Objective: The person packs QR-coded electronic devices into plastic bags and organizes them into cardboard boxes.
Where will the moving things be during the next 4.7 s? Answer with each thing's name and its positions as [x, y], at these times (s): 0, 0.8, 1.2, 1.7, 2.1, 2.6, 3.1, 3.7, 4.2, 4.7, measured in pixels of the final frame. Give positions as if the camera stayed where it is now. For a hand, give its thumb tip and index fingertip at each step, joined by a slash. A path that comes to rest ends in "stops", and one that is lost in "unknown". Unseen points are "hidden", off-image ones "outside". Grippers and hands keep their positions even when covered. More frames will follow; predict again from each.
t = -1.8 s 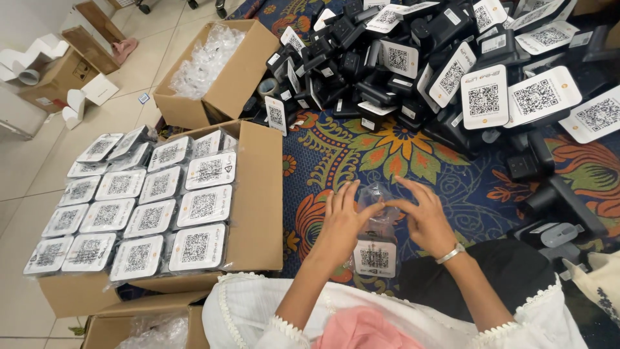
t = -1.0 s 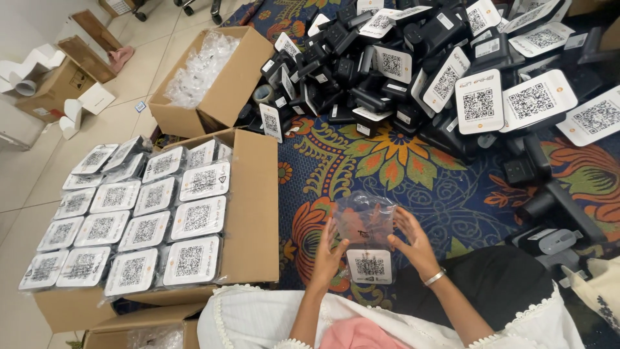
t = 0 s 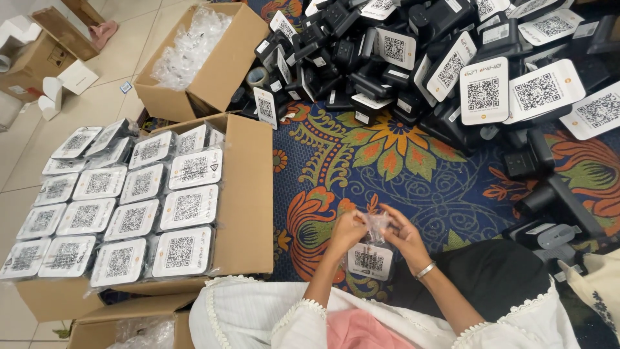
QR code device in clear plastic bag: [369, 259] [371, 257] [356, 240] [258, 159] [207, 127] [209, 130] [196, 136] stops
clear plastic bag: hidden hidden hidden hidden hidden hidden hidden hidden outside [88, 328]
left hand: [367, 225]/[364, 222] [373, 249]/[370, 233] [334, 232]/[329, 229] [233, 165]/[229, 160] [191, 143]/[180, 133] [193, 145]/[186, 135] [176, 180]/[170, 170] outside outside [142, 308]/[134, 300]
right hand: [381, 232]/[382, 207] [390, 230]/[386, 227] [387, 239]/[382, 234] [282, 174]/[295, 132] [228, 132]/[232, 105] [222, 139]/[231, 116] [209, 166]/[211, 150] outside outside outside

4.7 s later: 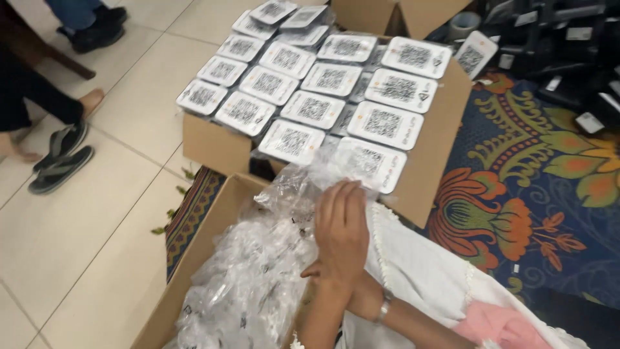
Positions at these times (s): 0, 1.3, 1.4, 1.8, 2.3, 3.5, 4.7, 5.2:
black device with white QR code face: [603, 109] [603, 109] [603, 109] [603, 109] [603, 109] [603, 109] [536, 231] [597, 235]
clear plastic bag: [305, 187] [499, 195] [511, 204] [511, 213] [492, 213] [477, 163] [464, 178] [497, 177]
left hand: [361, 198]/[358, 186] [513, 262]/[526, 255] [525, 277]/[538, 269] [487, 190]/[475, 170] [445, 189]/[448, 184] [489, 194]/[497, 180] [477, 223]/[479, 200] [502, 199]/[499, 196]
right hand: [318, 288]/[309, 277] [518, 222]/[505, 208] [517, 218]/[505, 201] [534, 235]/[514, 194] [508, 237]/[531, 196] [574, 165]/[557, 167] [528, 246]/[542, 241] [617, 252]/[589, 244]

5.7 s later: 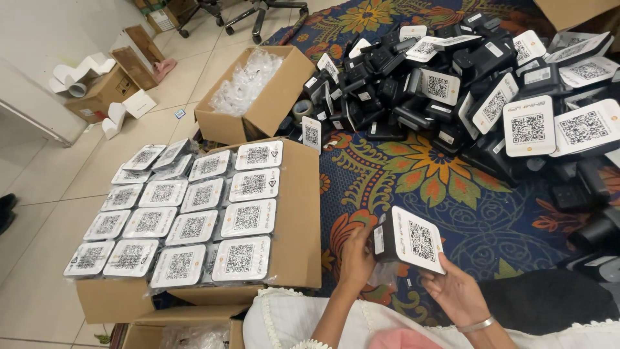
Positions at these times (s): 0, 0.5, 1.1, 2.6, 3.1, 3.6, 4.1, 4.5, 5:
black device with white QR code face: [413, 240] [408, 238] [397, 244] [367, 267] [372, 278] [372, 273] stops
clear plastic bag: [380, 260] [372, 261] [337, 223] [361, 259] [368, 265] [374, 253] [373, 250] [374, 255] [370, 260]
left hand: [371, 245]/[372, 226] [363, 228]/[367, 227] [371, 238]/[373, 229] [392, 240]/[394, 236] [340, 232]/[354, 210] [348, 230]/[351, 223] [348, 229]/[338, 210] [358, 235]/[366, 236] [362, 236]/[355, 235]
right hand: [443, 254]/[426, 253] [440, 257]/[426, 256] [423, 259]/[414, 253] [404, 258]/[405, 259] [416, 258]/[390, 252] [420, 243]/[413, 237] [410, 227]/[421, 209] [399, 245]/[393, 242] [368, 239]/[368, 232]

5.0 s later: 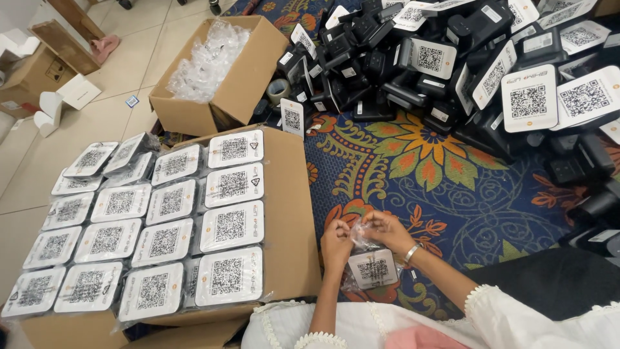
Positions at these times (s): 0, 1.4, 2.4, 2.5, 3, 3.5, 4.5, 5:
black device with white QR code face: [373, 269] [315, 189] [173, 136] [179, 142] [176, 149] [166, 150] stops
clear plastic bag: [369, 258] [322, 188] [179, 135] [184, 141] [180, 149] [169, 151] stops
left hand: [356, 230]/[348, 230] [294, 211]/[283, 196] [165, 155]/[153, 158] [171, 158]/[159, 161] [170, 160]/[155, 166] [193, 187]/[169, 181] outside outside
right hand: [363, 234]/[363, 225] [340, 197]/[346, 164] [229, 201]/[189, 142] [230, 202]/[191, 144] [234, 204]/[196, 152] [223, 188]/[204, 181] outside outside

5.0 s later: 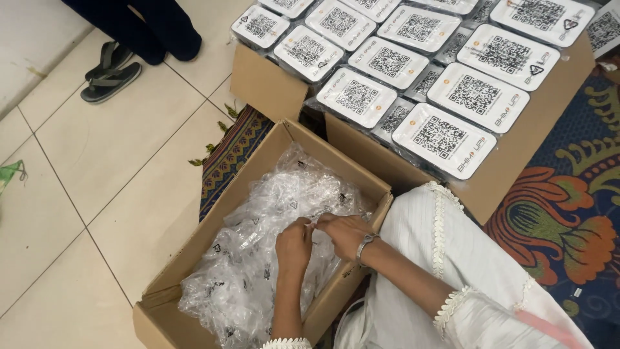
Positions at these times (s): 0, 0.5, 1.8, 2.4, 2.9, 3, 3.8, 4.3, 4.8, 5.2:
clear plastic bag: [312, 215] [311, 210] [536, 214] [584, 249] [571, 264] [574, 261] [572, 254] [569, 242] [566, 230] [590, 281]
left hand: [310, 223]/[307, 223] [300, 215]/[298, 210] [526, 164]/[524, 166] [537, 197]/[546, 156] [547, 209]/[537, 200] [543, 194]/[530, 194] [533, 176]/[526, 178] [529, 173]/[523, 174] [519, 156]/[515, 157] [550, 185]/[543, 188]
right hand: [341, 239]/[319, 228] [323, 224]/[323, 194] [581, 265]/[568, 264] outside/[614, 271] outside outside outside [611, 268]/[604, 251] [605, 281]/[614, 261] [598, 267]/[565, 236]

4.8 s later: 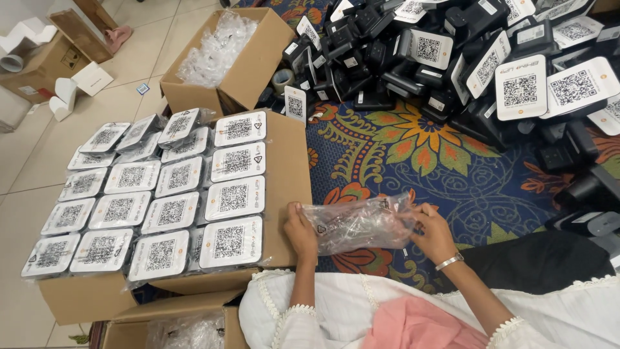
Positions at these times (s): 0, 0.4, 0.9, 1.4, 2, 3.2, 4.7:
clear plastic bag: [360, 225] [389, 249] [387, 236] [367, 214] [340, 204] [336, 193] [358, 214]
black device with white QR code face: [294, 105] [294, 105] [294, 105] [294, 105] [294, 105] [374, 146] [404, 240]
left hand: [297, 206]/[299, 206] [328, 208]/[331, 210] [350, 218]/[348, 214] [408, 226]/[380, 200] [362, 205]/[355, 193] [357, 196]/[351, 189] [374, 214]/[376, 207]
right hand: [408, 234]/[401, 218] [376, 242]/[356, 233] [398, 207]/[367, 204] [400, 200]/[373, 200] [392, 196]/[378, 205] [389, 162]/[396, 156] [422, 249]/[412, 246]

